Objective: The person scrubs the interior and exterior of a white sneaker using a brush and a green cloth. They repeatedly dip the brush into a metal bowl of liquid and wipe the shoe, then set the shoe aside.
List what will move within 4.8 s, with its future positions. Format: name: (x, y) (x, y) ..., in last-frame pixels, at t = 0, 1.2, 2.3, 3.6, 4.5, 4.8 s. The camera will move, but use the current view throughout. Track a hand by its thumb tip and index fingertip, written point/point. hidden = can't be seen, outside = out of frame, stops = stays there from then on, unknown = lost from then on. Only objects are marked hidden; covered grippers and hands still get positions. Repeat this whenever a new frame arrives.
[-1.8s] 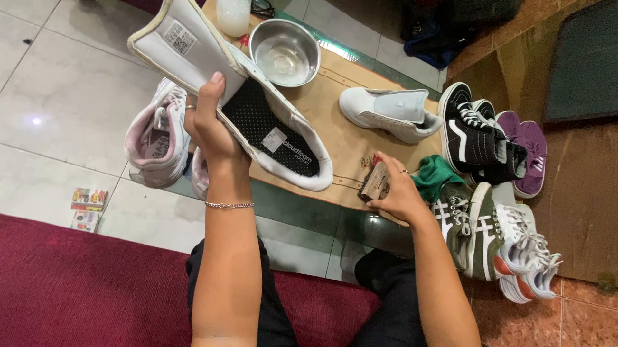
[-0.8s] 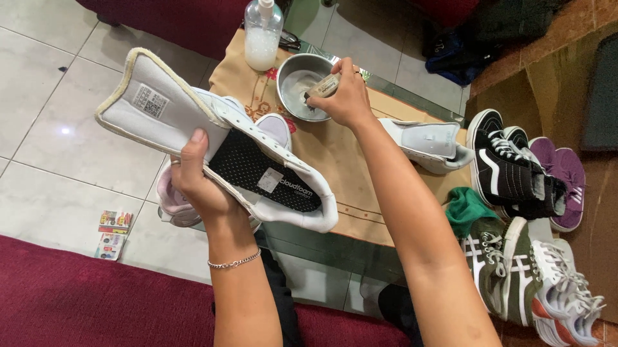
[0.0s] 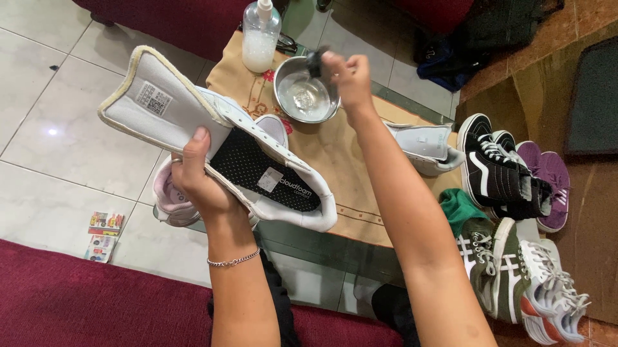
white sneaker with black insole: (251, 164) (308, 179) (368, 240) (362, 241) (365, 240) (368, 237)
wooden shoe brush with black bristles: (321, 64) (392, 73) (421, 250) (367, 266) (371, 251) (370, 263)
left hand: (202, 131)/(197, 105) (296, 124)/(277, 114) (365, 243)/(346, 231) (362, 293)/(339, 238) stops
right hand: (328, 57)/(346, 66) (407, 75)/(410, 87) (415, 279)/(449, 260) (365, 298)/(386, 262) (366, 280)/(391, 252) (376, 294)/(384, 255)

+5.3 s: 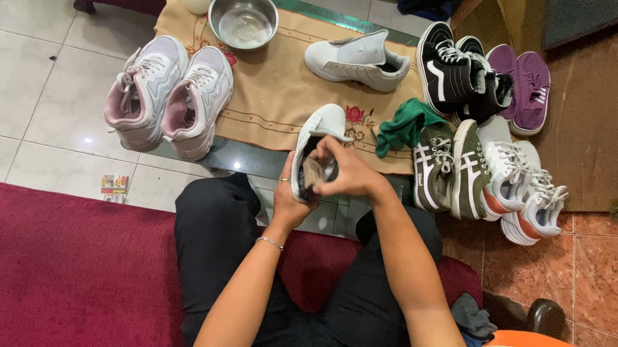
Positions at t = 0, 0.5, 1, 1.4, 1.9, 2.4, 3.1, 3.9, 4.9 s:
wooden shoe brush with black bristles: (312, 175) (317, 177) (324, 165) (321, 167) (321, 169) (338, 144) (321, 162) (311, 165) (320, 177)
right hand: (314, 193)/(320, 157) (315, 203)/(318, 163) (315, 190)/(329, 157) (311, 189)/(330, 157) (309, 189)/(330, 166) (322, 161)/(349, 142) (311, 179)/(330, 154) (306, 176)/(326, 156) (311, 190)/(309, 173)

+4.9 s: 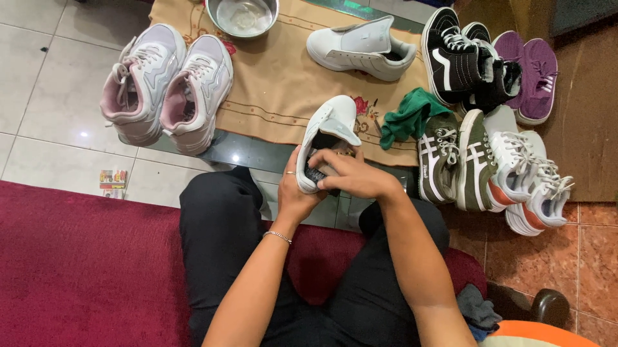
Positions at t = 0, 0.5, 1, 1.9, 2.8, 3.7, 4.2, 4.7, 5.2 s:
wooden shoe brush with black bristles: (325, 171) (322, 169) (315, 159) (328, 164) (327, 163) (330, 161) (333, 157) (335, 148) (333, 154)
right hand: (317, 184)/(313, 167) (322, 197)/(310, 152) (304, 178)/(311, 145) (317, 198)/(318, 163) (316, 192)/(316, 161) (317, 187)/(318, 157) (327, 187)/(322, 156) (317, 170)/(322, 147) (320, 179)/(320, 151)

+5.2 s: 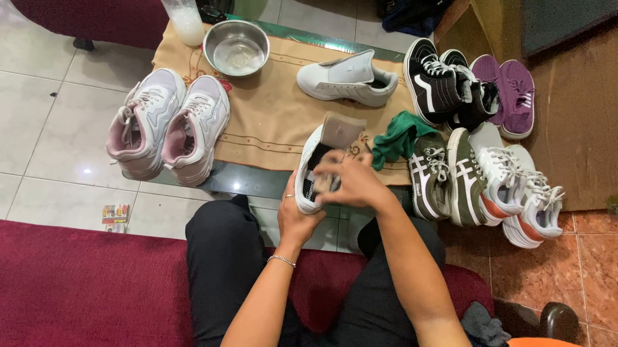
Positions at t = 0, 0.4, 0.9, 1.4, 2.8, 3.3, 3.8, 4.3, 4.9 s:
wooden shoe brush with black bristles: (325, 177) (325, 172) (326, 166) (316, 179) (313, 176) (311, 182) (305, 185) (318, 181) (318, 183)
right hand: (314, 203)/(314, 175) (315, 190)/(319, 170) (312, 183)/(323, 159) (310, 196)/(309, 167) (313, 202)/(316, 164) (308, 203)/(304, 170) (291, 192)/(295, 172) (308, 196)/(314, 172) (312, 206)/(318, 175)

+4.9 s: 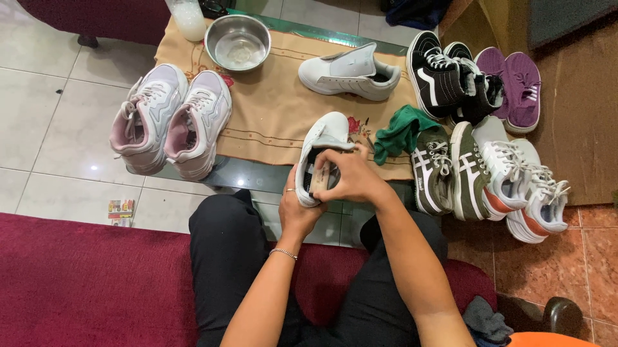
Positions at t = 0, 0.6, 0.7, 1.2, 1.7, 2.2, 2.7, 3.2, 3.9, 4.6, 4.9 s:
wooden shoe brush with black bristles: (320, 177) (322, 174) (327, 170) (336, 159) (340, 159) (326, 156) (323, 165) (320, 176) (322, 175) (317, 174) (338, 160)
right hand: (313, 200)/(319, 169) (317, 202)/(327, 172) (320, 196)/(331, 167) (326, 179)/(346, 155) (330, 185)/(349, 160) (313, 174)/(338, 157) (314, 183)/(327, 153) (315, 185)/(319, 165) (311, 176)/(316, 172) (307, 171)/(317, 176) (343, 147)/(347, 150)

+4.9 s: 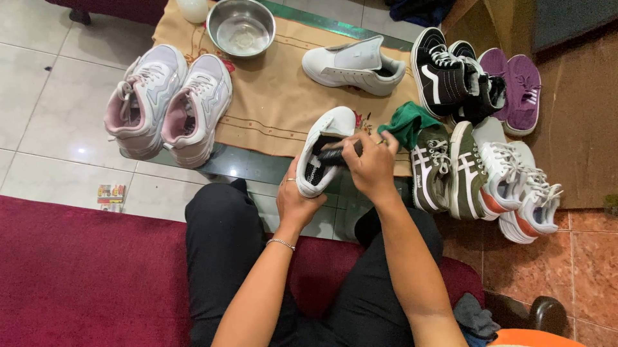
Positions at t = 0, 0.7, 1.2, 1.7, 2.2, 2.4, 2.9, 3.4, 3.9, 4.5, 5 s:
wooden shoe brush with black bristles: (338, 154) (317, 169) (309, 165) (311, 164) (312, 172) (318, 173) (318, 175) (420, 130) (412, 129) (418, 127) (379, 116)
left hand: (322, 197)/(299, 157) (322, 196)/(296, 156) (322, 194)/(295, 156) (323, 194)/(294, 155) (320, 194)/(293, 155) (321, 197)/(296, 155) (323, 197)/(298, 156) (306, 206)/(293, 150) outside/(449, 216) (350, 153)/(380, 131) (325, 134)/(311, 133)
right hand: (344, 141)/(348, 144) (309, 166)/(319, 162) (303, 162)/(314, 164) (307, 160)/(316, 163) (307, 168)/(315, 168) (319, 164)/(326, 165) (317, 173)/(324, 174) (439, 128)/(434, 134) (434, 128)/(430, 129) (439, 125)/(418, 125) (394, 118)/(393, 109)

